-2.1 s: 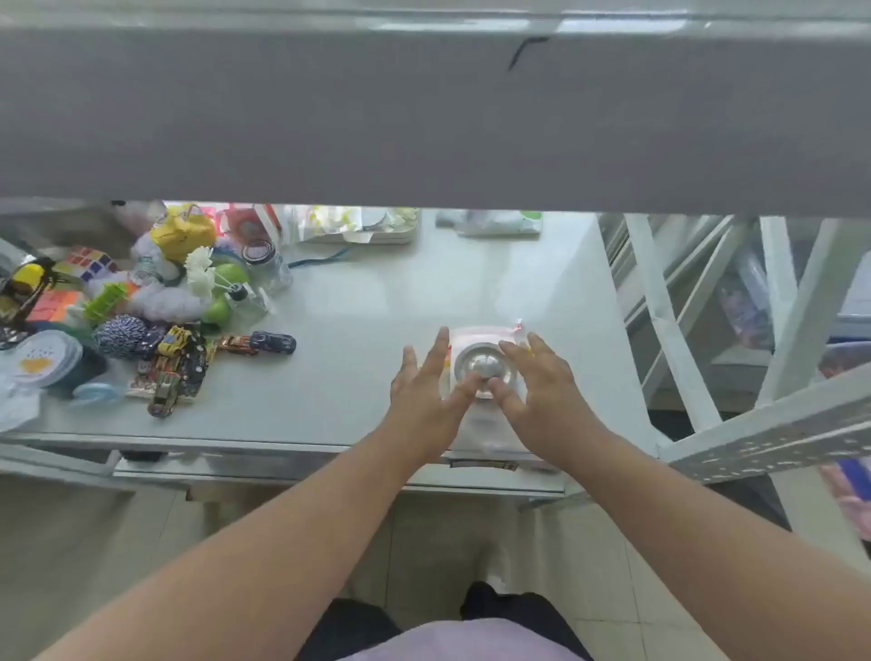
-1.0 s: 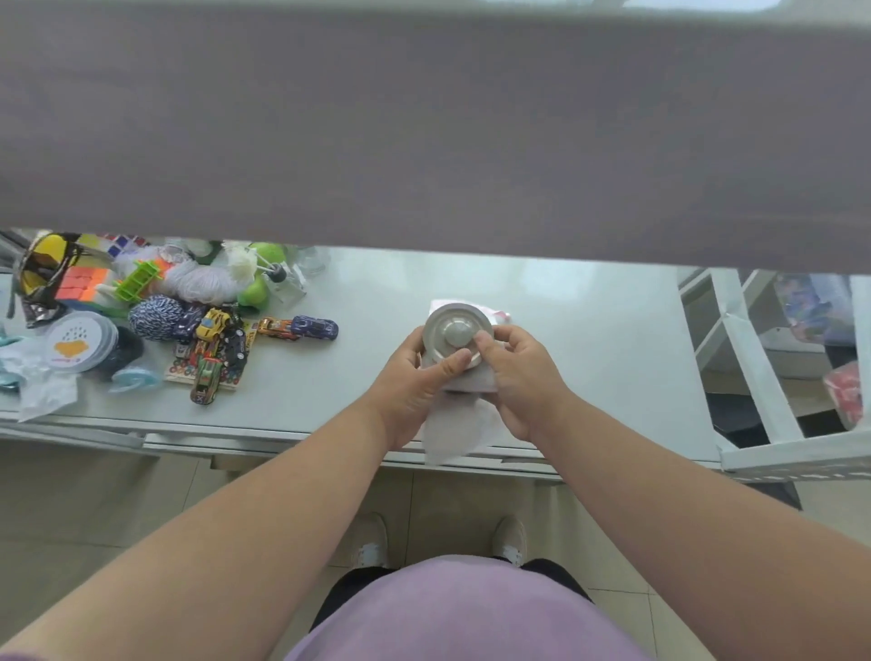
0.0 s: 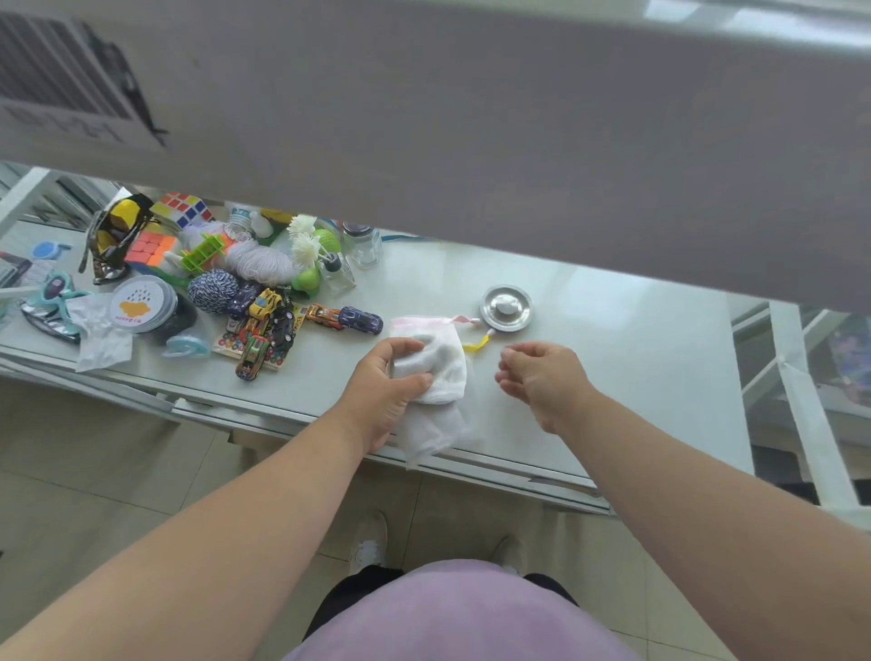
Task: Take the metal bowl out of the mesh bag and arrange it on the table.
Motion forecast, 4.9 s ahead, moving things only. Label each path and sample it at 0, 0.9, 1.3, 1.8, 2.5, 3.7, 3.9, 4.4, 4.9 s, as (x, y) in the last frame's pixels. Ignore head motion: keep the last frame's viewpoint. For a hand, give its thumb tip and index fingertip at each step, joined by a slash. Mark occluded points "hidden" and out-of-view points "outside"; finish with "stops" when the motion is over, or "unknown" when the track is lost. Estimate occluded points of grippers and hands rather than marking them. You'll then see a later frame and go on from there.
small metal bowl: hidden (450, 381) (505, 353) stops
small metal bowl: hidden hidden (422, 368) (422, 389) (448, 395) (506, 425) stops
mesh bag with pink trim: (427, 358) (419, 353) (396, 355) (398, 371) (406, 363) (406, 360) (434, 357) (563, 387) (599, 339)
mesh bag with yellow trim: hidden hidden hidden hidden hidden (410, 434) (413, 424) (404, 406) (396, 411)
left hand: (431, 380)/(426, 348) (413, 373)/(412, 355) (392, 372)/(392, 353) (389, 376)/(388, 367) (398, 382)/(396, 373) (420, 397)/(388, 328) (416, 407)/(383, 324) (404, 397)/(378, 328) (394, 398)/(363, 358)
right hand: (504, 353)/(507, 356) (472, 384)/(478, 393) (530, 362)/(534, 365) (443, 383)/(440, 390) (478, 402)/(475, 408) (431, 371)/(435, 378) (464, 363)/(467, 368) (609, 380)/(608, 386) (640, 361)/(633, 358)

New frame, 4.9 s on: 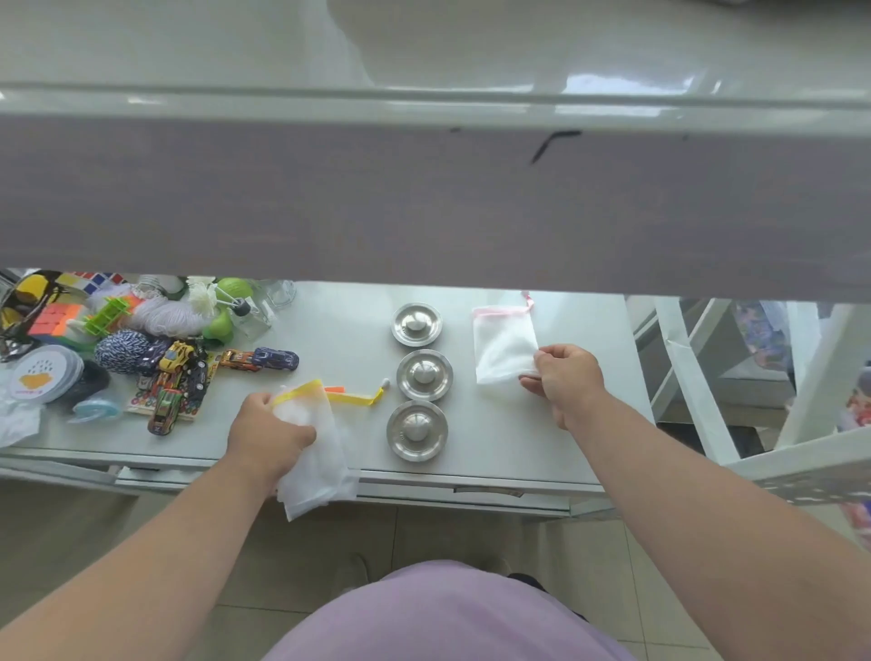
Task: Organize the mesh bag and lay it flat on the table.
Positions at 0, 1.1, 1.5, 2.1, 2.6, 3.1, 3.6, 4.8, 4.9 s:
mesh bag with pink trim: (505, 343) (494, 329) stops
mesh bag with yellow trim: (314, 444) (345, 389) (461, 370) (582, 350) (580, 351) (582, 350) (582, 350) (567, 318) (572, 327)
mesh bag with yellow trim: hidden hidden (405, 428) (471, 402) (478, 400) (499, 416) (501, 455) (501, 426) (501, 426)
mesh bag with orange trim: hidden hidden hidden hidden hidden (438, 394) (412, 400) (409, 405) (417, 405)
left hand: (310, 432)/(279, 398) (359, 380)/(362, 358) (433, 384)/(426, 339) (463, 379)/(459, 341) (483, 375)/(479, 341) (451, 377)/(442, 343) (399, 375)/(400, 343) (408, 376)/(408, 351) (418, 378)/(418, 354)
right hand: (543, 358)/(538, 356) (367, 378)/(375, 387) (490, 361)/(484, 366) (596, 355)/(597, 349) (597, 347)/(598, 348) (510, 404)/(514, 410) (510, 420)/(531, 378) (542, 353)/(553, 322) (540, 355)/(555, 323)

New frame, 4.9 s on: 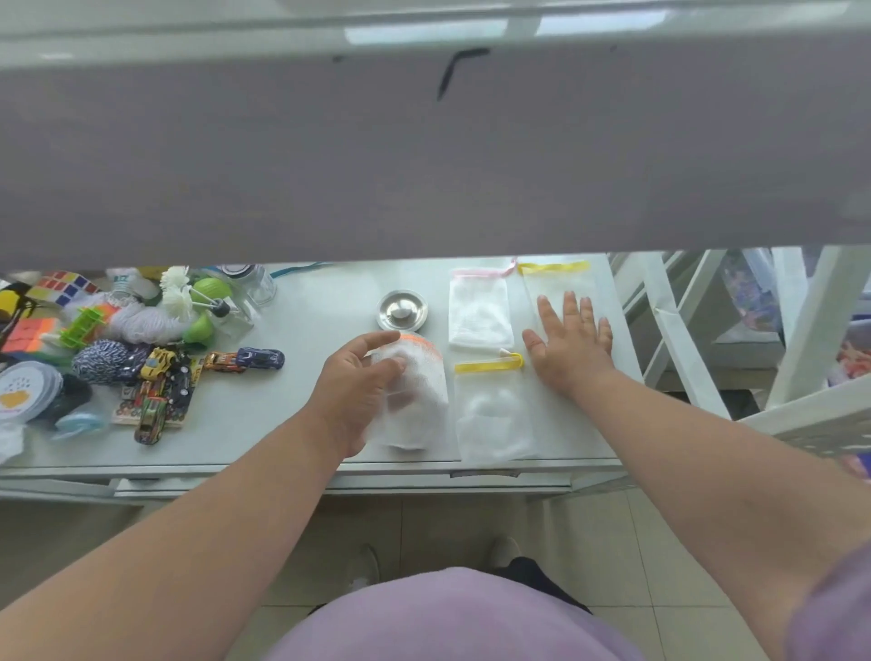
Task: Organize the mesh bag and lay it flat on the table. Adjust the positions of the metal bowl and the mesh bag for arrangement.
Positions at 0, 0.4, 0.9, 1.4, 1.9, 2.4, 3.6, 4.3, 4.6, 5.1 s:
small metal bowl: (401, 312) (401, 312) (401, 312) (401, 312) (402, 308) (397, 288) stops
small metal bowl: (412, 358) (412, 358) (412, 358) (412, 358) (412, 358) (412, 358) (386, 340) stops
small metal bowl: (413, 428) (413, 428) (413, 428) (413, 428) (413, 428) (413, 428) (413, 428) (394, 421) (384, 406) (386, 406)
mesh bag with orange trim: (411, 391) (485, 388) (584, 407) (567, 400) stops
left hand: (407, 363)/(405, 339) (481, 370)/(487, 327) (500, 382)/(491, 330) (389, 362)/(383, 325) (379, 348)/(391, 313) (358, 342)/(369, 321) (366, 350)/(364, 339) (370, 421)/(370, 409) (361, 404)/(358, 388) (358, 409)/(363, 385)
right hand: (532, 332)/(546, 299) (515, 363)/(506, 367) (617, 382)/(617, 358) (508, 368)/(516, 339) (405, 341)/(407, 335) (420, 344)/(429, 321) (394, 347)/(404, 343) (399, 395)/(404, 382) (396, 403)/(400, 376) (402, 423)/(399, 401)

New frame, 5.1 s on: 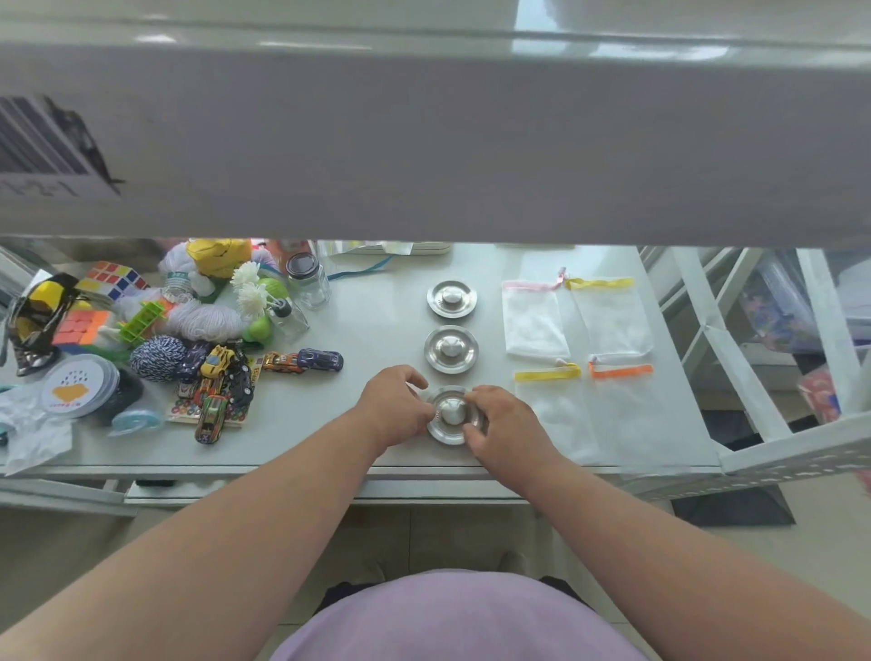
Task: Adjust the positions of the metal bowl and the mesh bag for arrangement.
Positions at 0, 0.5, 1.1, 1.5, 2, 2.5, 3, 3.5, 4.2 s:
small metal bowl: (452, 414) (452, 417) (453, 417) (456, 417) (456, 418) (477, 425) stops
left hand: (425, 417)/(425, 393) (428, 413)/(424, 392) (449, 392)/(441, 353) (428, 416)/(435, 381) (429, 413)/(434, 379) (512, 359)/(508, 336) (524, 353)/(522, 348) (526, 346)/(525, 340) (603, 348)/(606, 344)
right hand: (472, 431)/(465, 410) (466, 435)/(463, 414) (461, 406)/(470, 362) (478, 424)/(471, 393) (474, 426)/(469, 400) (571, 368)/(567, 351) (558, 359)/(551, 343) (579, 343)/(571, 337) (643, 360)/(640, 342)

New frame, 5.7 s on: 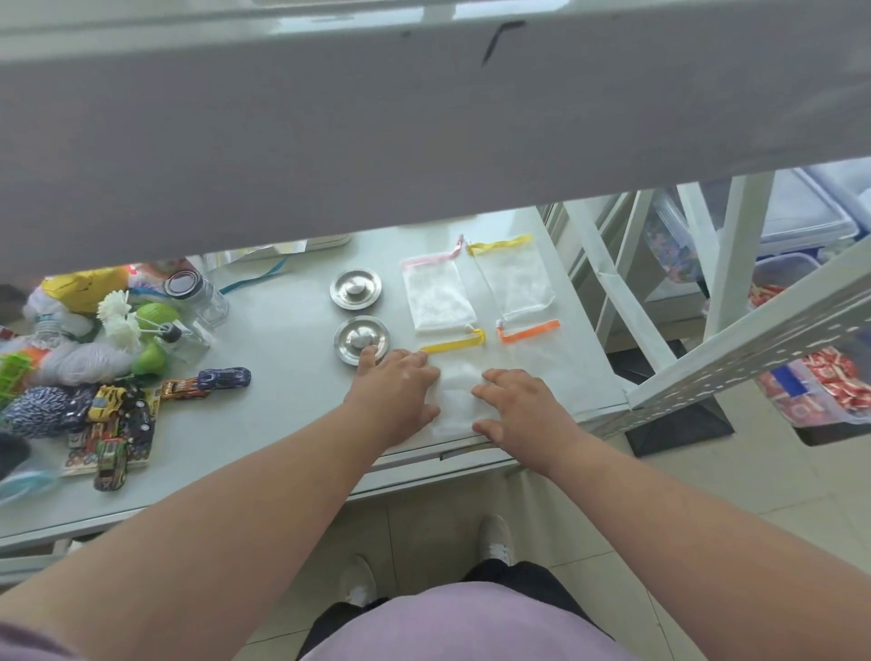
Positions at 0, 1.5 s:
mesh bag with yellow trim: (457, 388) (446, 373)
left hand: (439, 404)/(436, 371) (534, 399)/(524, 363)
right hand: (473, 421)/(473, 384) (551, 393)/(550, 364)

